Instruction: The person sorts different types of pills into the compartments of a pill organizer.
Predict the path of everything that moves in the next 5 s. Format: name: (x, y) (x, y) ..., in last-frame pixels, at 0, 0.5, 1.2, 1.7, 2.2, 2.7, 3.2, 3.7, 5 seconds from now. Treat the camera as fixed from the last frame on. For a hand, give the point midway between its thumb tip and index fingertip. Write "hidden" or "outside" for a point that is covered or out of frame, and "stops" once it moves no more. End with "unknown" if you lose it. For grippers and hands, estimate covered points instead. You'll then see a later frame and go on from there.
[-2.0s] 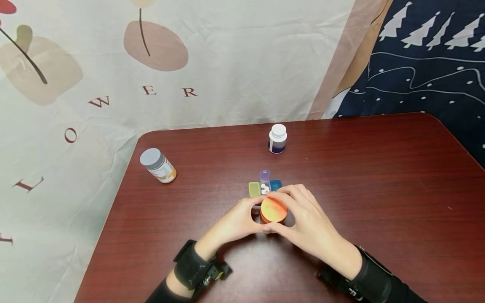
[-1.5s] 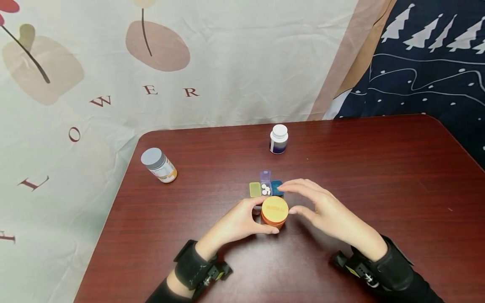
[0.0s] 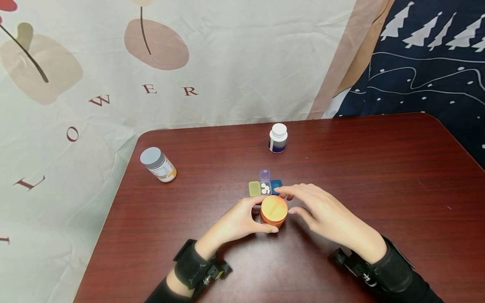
orange pill bottle: (273, 221) (272, 221) (272, 219) (272, 219) (272, 220) (280, 218) (285, 213) (292, 196) (267, 154)
orange bottle cap: (274, 208) (274, 210) (273, 210) (273, 210) (274, 211) (281, 208) (288, 203) (296, 185) (269, 136)
right hand: (283, 204) (270, 212) (266, 211) (266, 211) (267, 214) (272, 211) (280, 205) (287, 186) (260, 138)

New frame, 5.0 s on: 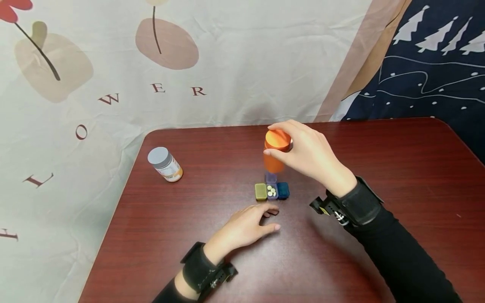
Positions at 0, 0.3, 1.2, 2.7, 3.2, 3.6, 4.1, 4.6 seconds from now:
orange pill bottle: (276, 157) (260, 149) (253, 144) stops
orange bottle cap: (277, 139) (261, 132) (251, 129) stops
left hand: (283, 219) (282, 219) (283, 220) (270, 199) (263, 190) stops
right hand: (269, 141) (254, 134) (246, 130) (278, 161) (278, 179) (276, 184) (275, 199) (274, 201)

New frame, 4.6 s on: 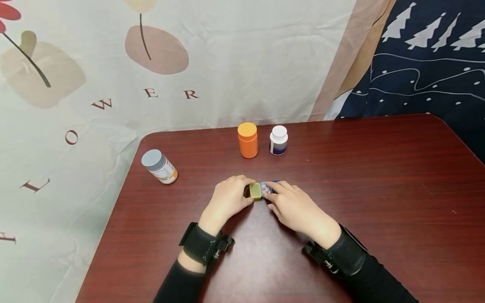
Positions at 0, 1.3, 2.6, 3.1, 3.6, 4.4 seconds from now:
multicolored pill organizer: (265, 190) (255, 192) (258, 194) (265, 195) (264, 197) (270, 196)
left hand: (256, 193) (255, 197) (258, 196) (259, 197) (254, 189) (161, 159)
right hand: (266, 201) (262, 196) (260, 196) (258, 176) (259, 175) (283, 187)

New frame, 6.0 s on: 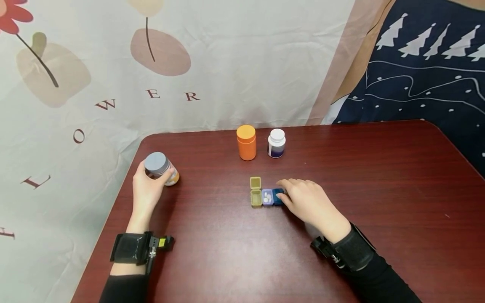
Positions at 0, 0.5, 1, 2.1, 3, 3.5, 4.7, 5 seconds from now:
white pill bottle with orange-trimmed label: (166, 173) (194, 189) (232, 210) (265, 227) stops
gray bottle cap: (155, 162) (186, 179) (228, 200) (267, 215) stops
left hand: (162, 164) (193, 181) (237, 204) (274, 221) stops
right hand: (280, 192) (280, 191) (279, 191) (261, 218) (263, 222) (265, 217) (266, 218) (257, 223)

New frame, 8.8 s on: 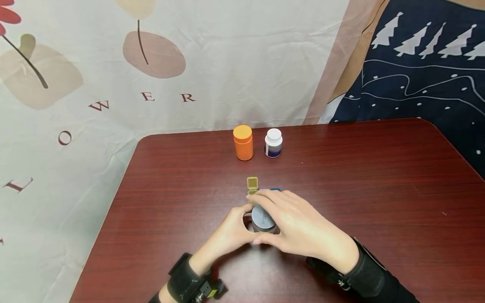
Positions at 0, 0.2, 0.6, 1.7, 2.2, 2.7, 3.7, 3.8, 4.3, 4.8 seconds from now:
gray bottle cap: (263, 216) (263, 216) (263, 216) (283, 207) (330, 219) (342, 227) hidden hidden (349, 223) (349, 223)
left hand: (269, 223) (269, 223) (270, 224) (271, 224) (271, 225) (271, 224) (259, 217) (252, 212) (247, 191) (254, 193)
right hand: (252, 221) (256, 219) (259, 218) (279, 209) (322, 220) (338, 234) (313, 227) (301, 228) (265, 220) (261, 230)

